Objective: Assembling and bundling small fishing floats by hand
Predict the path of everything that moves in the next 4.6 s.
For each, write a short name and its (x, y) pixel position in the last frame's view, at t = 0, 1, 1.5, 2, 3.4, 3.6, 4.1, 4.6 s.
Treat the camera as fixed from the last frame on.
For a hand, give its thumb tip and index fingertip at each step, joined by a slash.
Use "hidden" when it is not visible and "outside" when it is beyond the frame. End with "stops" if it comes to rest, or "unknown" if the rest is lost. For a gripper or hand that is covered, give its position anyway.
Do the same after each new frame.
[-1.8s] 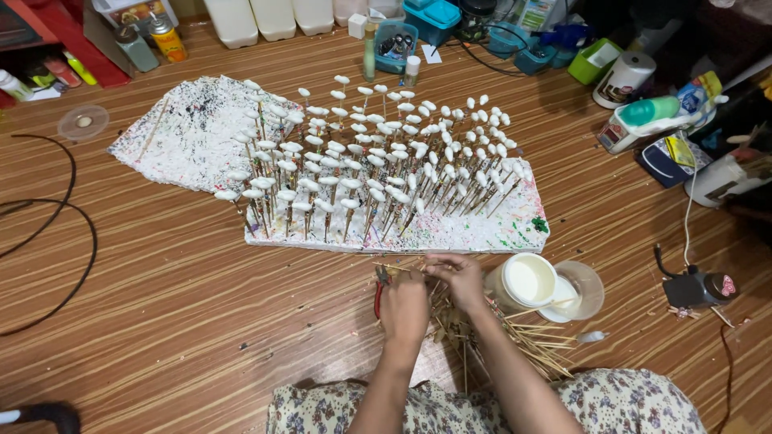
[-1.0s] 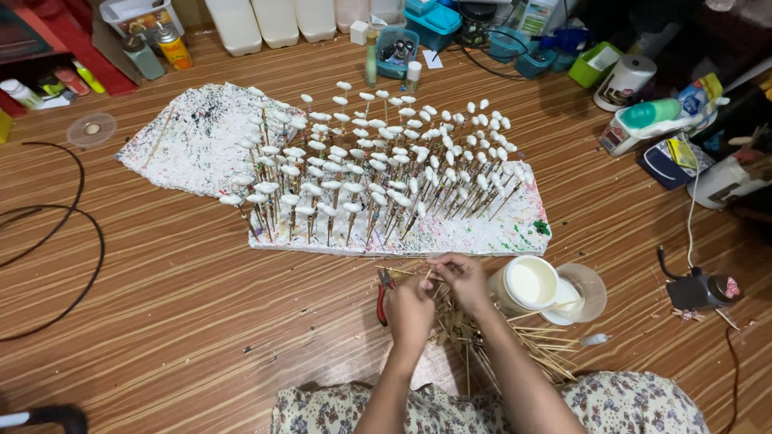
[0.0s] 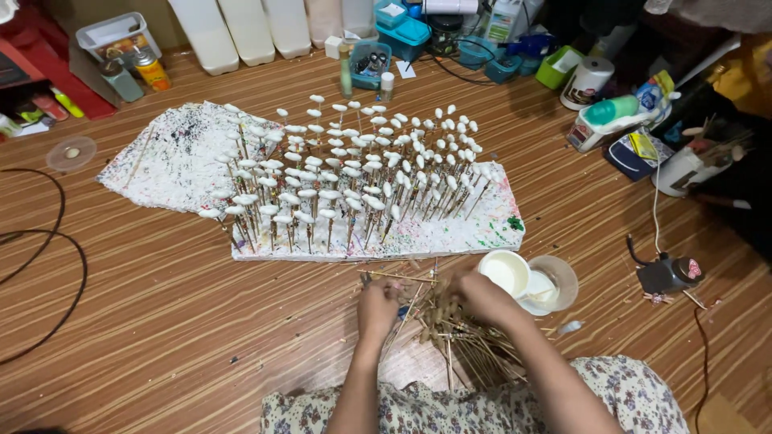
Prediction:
thin bamboo skewer: (404, 318) (404, 318) (413, 302) (410, 293) (372, 304) (380, 307) (392, 298) (358, 350)
wooden float with brown body: hidden hidden (433, 283) (436, 281) (426, 268) (426, 268) (424, 271) (433, 266)
left hand: (397, 291)/(398, 290) (362, 282)/(365, 286) (396, 313)/(396, 314) (405, 313)/(403, 310) (409, 287)/(406, 291) (410, 292)/(412, 289) (408, 290)/(413, 292) (379, 301)/(379, 303)
right hand: (462, 307)/(452, 302) (416, 277)/(418, 278) (426, 285)/(424, 277) (436, 277)/(430, 259) (442, 259)/(430, 252) (437, 259)/(427, 252) (429, 265)/(425, 257) (432, 266)/(429, 258)

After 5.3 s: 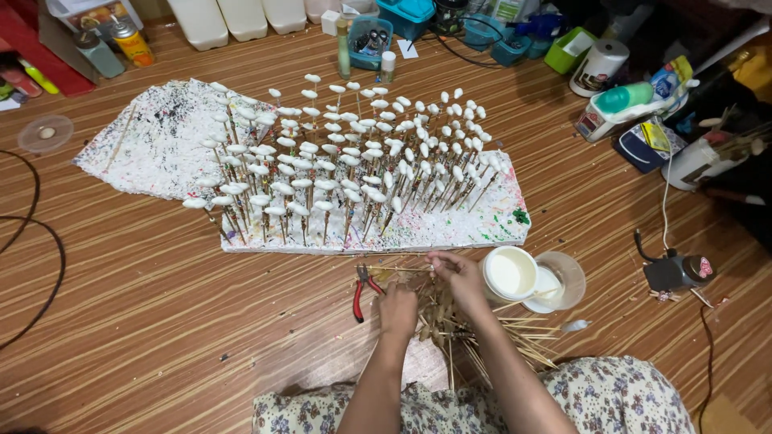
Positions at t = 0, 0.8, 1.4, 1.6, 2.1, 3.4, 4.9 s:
wooden float with brown body: (432, 262) (435, 267) (405, 258) (411, 263) (421, 272) (439, 256) (463, 293)
left hand: (406, 298)/(407, 296) (410, 291)/(405, 291) (387, 257)/(395, 253) (400, 261)/(409, 271) (408, 268)/(417, 286) (423, 273)/(418, 263) (402, 278)/(402, 283)
right hand: (434, 263)/(431, 254) (440, 259)/(435, 251) (433, 265)/(422, 255) (439, 256)/(428, 247) (447, 257)/(437, 246) (450, 256)/(450, 241) (464, 294)/(459, 293)

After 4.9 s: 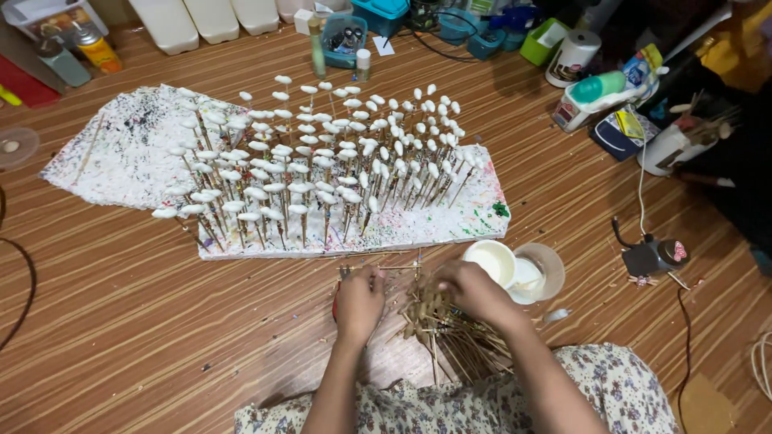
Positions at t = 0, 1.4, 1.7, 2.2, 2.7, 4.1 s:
left hand: (379, 275)/(381, 280) (358, 302)/(358, 302) (365, 297)/(368, 298) (365, 299)/(365, 300) (367, 277)/(367, 272) (379, 263)/(388, 273)
right hand: (441, 288)/(438, 287) (396, 280)/(393, 281) (388, 280)/(391, 278) (391, 278)/(383, 268) (389, 276)/(394, 259) (398, 260)/(388, 250)

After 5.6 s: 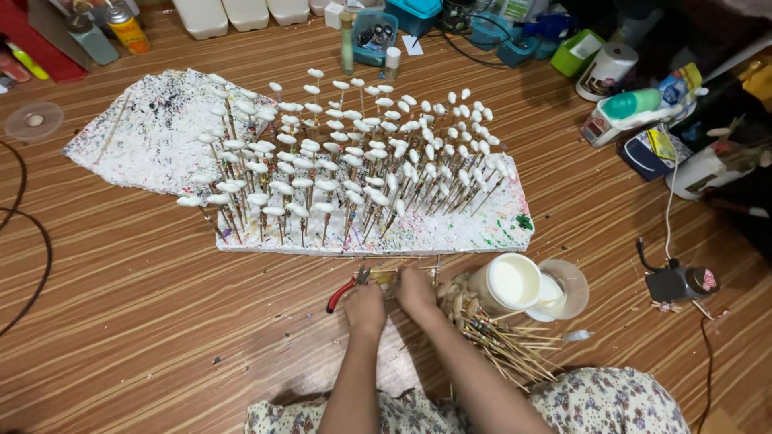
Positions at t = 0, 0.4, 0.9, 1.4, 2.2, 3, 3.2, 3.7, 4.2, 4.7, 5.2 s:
wooden float with long stem: hidden hidden (417, 271) (423, 262) (416, 279) (401, 294) (400, 294) (411, 290) (421, 292) (421, 299) (418, 300)
left hand: (370, 295)/(373, 298) (376, 292)/(380, 294) (395, 290)/(397, 285) (407, 267)/(421, 252) (409, 266)/(404, 257) (381, 273)/(381, 275) (377, 271)/(380, 275) (405, 270)/(402, 254) (406, 268)/(409, 274) (381, 274)/(389, 263) (404, 278)/(411, 280)
right hand: (399, 286)/(401, 285) (398, 277)/(400, 277) (434, 269)/(434, 248) (435, 270)/(434, 255) (417, 285)/(415, 296) (412, 307)/(414, 322) (409, 311)/(412, 326) (415, 291)/(419, 302) (425, 301)/(426, 317) (428, 308)/(429, 330) (422, 307)/(429, 322)

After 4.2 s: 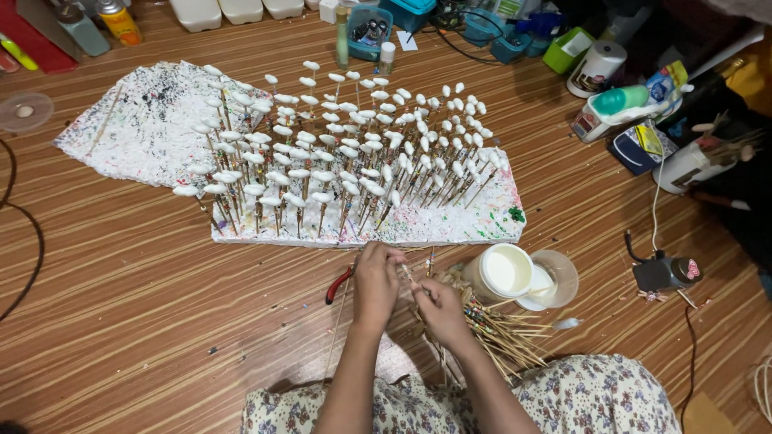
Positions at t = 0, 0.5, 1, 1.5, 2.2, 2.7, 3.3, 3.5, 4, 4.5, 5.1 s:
wooden float with long stem: (411, 280) (411, 286) (409, 287) (415, 279) (414, 282) (399, 276) (380, 295) (383, 274) (368, 258) (374, 244) (378, 243)
left hand: (397, 257)/(400, 262) (373, 263)/(381, 252) (395, 266)/(402, 267) (403, 271)/(408, 265) (400, 274)/(400, 277) (384, 258)/(386, 265) (297, 254)/(301, 250) (347, 270)/(357, 254) (357, 253)/(365, 249) (359, 253)/(363, 244) (368, 254)/(366, 240)
right hand: (415, 288)/(417, 304) (418, 295)/(420, 316) (413, 294)/(419, 309) (420, 283)/(424, 298) (419, 286)/(426, 304) (407, 285)/(414, 298) (391, 307)/(387, 319) (391, 278)/(393, 299) (380, 258)/(366, 241) (384, 246)/(379, 230) (384, 246)/(383, 230)

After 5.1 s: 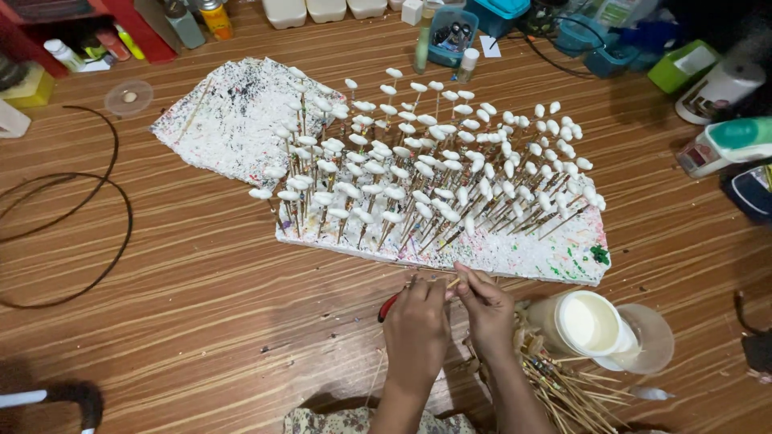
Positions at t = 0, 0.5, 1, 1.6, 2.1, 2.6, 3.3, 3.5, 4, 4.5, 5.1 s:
red-handled pliers: (391, 303) (391, 303) (391, 303) (391, 303) (429, 336) (432, 353) stops
wooden float with long stem: (454, 283) (455, 296) (485, 295) (533, 355) hidden hidden hidden hidden hidden hidden hidden
small tan sandpaper piece: (435, 297) (435, 297) (435, 297) (435, 297) (435, 297) (428, 291) (439, 295) (444, 294) (460, 283) (470, 276) (483, 271)
left hand: (442, 297)/(442, 280) (445, 308)/(458, 317) (455, 313)/(456, 312) (452, 328)/(446, 328) (408, 309)/(401, 311) (422, 301)/(414, 303) (421, 310)/(419, 305) (432, 305)/(433, 300) (421, 284)/(422, 280) (423, 295)/(427, 288) (432, 291)/(434, 292)
right hand: (458, 286)/(459, 267) (462, 299)/(450, 280) (511, 286)/(519, 268) (538, 366)/(535, 366) (486, 327)/(479, 317) (438, 300)/(429, 291) (447, 309)/(443, 302) (450, 301)/(448, 291) (459, 296)/(459, 280) (467, 288)/(473, 273) (478, 285)/(484, 268)

